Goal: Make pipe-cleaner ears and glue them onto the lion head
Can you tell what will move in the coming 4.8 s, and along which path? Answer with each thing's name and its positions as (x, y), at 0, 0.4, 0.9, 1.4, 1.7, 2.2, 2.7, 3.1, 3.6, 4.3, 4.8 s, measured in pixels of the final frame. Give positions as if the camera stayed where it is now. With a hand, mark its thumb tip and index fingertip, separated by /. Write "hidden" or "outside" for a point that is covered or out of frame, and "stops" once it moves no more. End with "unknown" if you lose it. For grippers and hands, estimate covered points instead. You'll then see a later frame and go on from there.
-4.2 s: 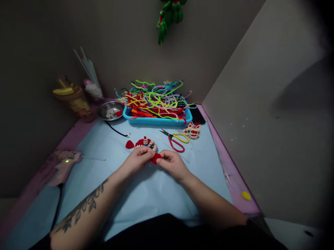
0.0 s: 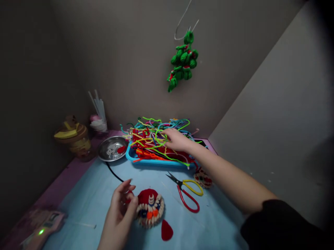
long cream pipe cleaner: hidden hidden (144, 144) (144, 144) (148, 153) (140, 149) (107, 113) (166, 137) (169, 143) hidden hidden
bunch of multicolored pipe cleaners: (158, 140) (159, 140) (162, 135) (160, 139) (161, 139) (160, 138) (161, 140) (163, 141) (164, 141) (160, 142) (164, 143)
left hand: (137, 195)/(129, 183) (136, 194)/(130, 183) (136, 194)/(132, 183) (136, 193)/(136, 191) (141, 160)/(141, 157) (126, 148)/(126, 151) (90, 151)/(89, 152) (142, 149)/(140, 150) (150, 155)/(153, 155) (150, 152)/(152, 152) (153, 153)/(151, 156)
right hand: (166, 143)/(161, 135) (162, 149)/(153, 138) (175, 132)/(168, 125) (170, 138)/(164, 130) (171, 139)/(164, 131) (171, 139)/(165, 131) (162, 156)/(152, 150) (199, 137)/(192, 137) (173, 126)/(169, 121) (167, 140)/(166, 137) (157, 160)/(162, 147)

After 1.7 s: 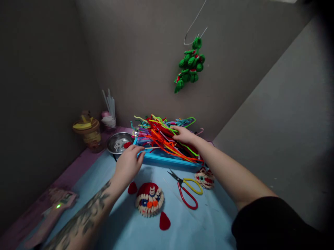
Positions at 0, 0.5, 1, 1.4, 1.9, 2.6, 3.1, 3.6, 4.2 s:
long cream pipe cleaner: (151, 148) (145, 143) (118, 108) (169, 135) (172, 141) hidden hidden hidden hidden
left hand: (144, 154)/(145, 152) (132, 142)/(132, 145) (101, 141)/(101, 142) (146, 144)/(144, 146) (153, 150)/(156, 152) (153, 148)/(155, 149) (156, 148)/(154, 152) (160, 152)/(158, 152) (161, 153)/(159, 155)
right hand: (174, 137)/(168, 129) (174, 137)/(169, 130) (164, 153)/(155, 146) (202, 138)/(195, 137) (177, 125)/(174, 121) (171, 139)/(170, 136) (160, 156)/(165, 145) (168, 153)/(165, 149) (179, 139)/(181, 138)

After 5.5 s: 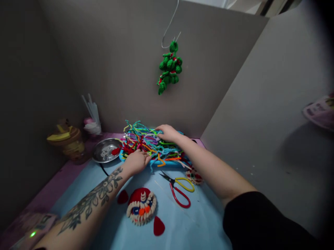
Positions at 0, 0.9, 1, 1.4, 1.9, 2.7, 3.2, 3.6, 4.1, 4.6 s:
bunch of multicolored pipe cleaners: (152, 144) (151, 137) (151, 137) (146, 141) (148, 143) (150, 139) (154, 141) stops
orange pipe cleaner: hidden hidden hidden hidden hidden (153, 177) (153, 177) (153, 177) (152, 176) (142, 173)
left hand: (151, 157)/(150, 158) (151, 160)/(152, 154) (151, 160)/(152, 154) (151, 161)/(152, 154) (150, 161)/(152, 152) (137, 155)/(136, 143) (147, 154)/(147, 157) (139, 158)/(139, 157) (134, 168)/(136, 168) (125, 158)/(127, 157)
right hand: (159, 136)/(156, 131) (166, 135)/(164, 127) (166, 136)/(164, 128) (159, 138)/(158, 130) (162, 160)/(155, 152) (161, 145)/(161, 143) (165, 131)/(167, 131) (177, 121)/(175, 120) (158, 183)/(159, 181) (159, 176)/(152, 171)

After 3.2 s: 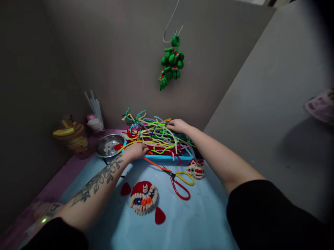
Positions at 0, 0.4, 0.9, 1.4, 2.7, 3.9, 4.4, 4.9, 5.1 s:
red teardrop pipe-cleaner ear: (160, 217) (160, 217) (160, 217) (160, 217) (160, 217) (160, 217) (162, 221) (176, 195) (174, 195)
long cream pipe cleaner: hidden hidden hidden hidden (138, 126) (147, 212) outside (159, 202) (158, 199)
orange pipe cleaner: (157, 165) (157, 165) (154, 169) (144, 166) (138, 154) hidden (139, 159) stops
left hand: (149, 149)/(148, 152) (140, 153)/(141, 152) (135, 163)/(137, 163) (127, 153)/(129, 152) (118, 134)/(120, 135) (144, 216)/(147, 211) (138, 221)/(141, 216) (157, 209)/(162, 199) (152, 206)/(156, 197)
right hand: (166, 128)/(168, 127) (178, 117)/(176, 116) (159, 176)/(160, 175) (160, 170)/(153, 166) (162, 151)/(157, 148) (179, 197)/(177, 197) (164, 223)/(169, 220) (177, 198)/(175, 186) (176, 197)/(174, 189)

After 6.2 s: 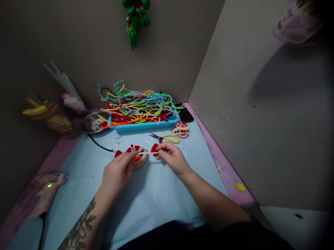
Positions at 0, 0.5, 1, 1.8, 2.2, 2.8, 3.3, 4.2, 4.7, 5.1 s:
red teardrop pipe-cleaner ear: (156, 150) (156, 148) (144, 154) (144, 157) (144, 159) (143, 160) (145, 160) (143, 154) stops
long cream pipe cleaner: (144, 153) (103, 173) (93, 167) (84, 163) (102, 150) (96, 145) (96, 148) (110, 156) (104, 154) (108, 153)
left hand: (132, 160)/(138, 153) (134, 159)/(138, 154) (142, 157)/(142, 158) (141, 159)/(143, 160) (141, 160)/(143, 159) (142, 161)/(142, 157) (142, 161)/(143, 158) (141, 159)/(140, 160) (141, 160)/(137, 161) (138, 158)/(134, 160)
right hand: (156, 152)/(157, 150) (156, 151)/(160, 149) (142, 157)/(148, 151) (149, 157)/(147, 159) (147, 157)/(147, 161) (147, 159)/(147, 162) (146, 156)/(150, 162) (146, 154)/(149, 158) (144, 156)/(148, 161) (143, 161)/(144, 160)

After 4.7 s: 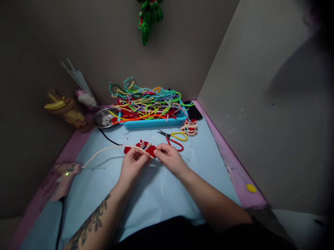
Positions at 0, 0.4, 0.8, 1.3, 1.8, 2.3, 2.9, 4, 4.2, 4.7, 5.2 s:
long cream pipe cleaner: (116, 147) (119, 146) (118, 150) (119, 153) (114, 155) (118, 153) (116, 158) (117, 154) (119, 155) (119, 157) (113, 158)
right hand: (153, 151)/(156, 156) (152, 155)/(153, 154) (153, 152)/(154, 156) (155, 152)/(156, 154) (155, 151)/(156, 146) (155, 151)/(159, 148) (154, 151)/(155, 155) (156, 148)/(158, 153) (156, 150)/(157, 153) (151, 154)/(153, 153) (153, 151)/(154, 153)

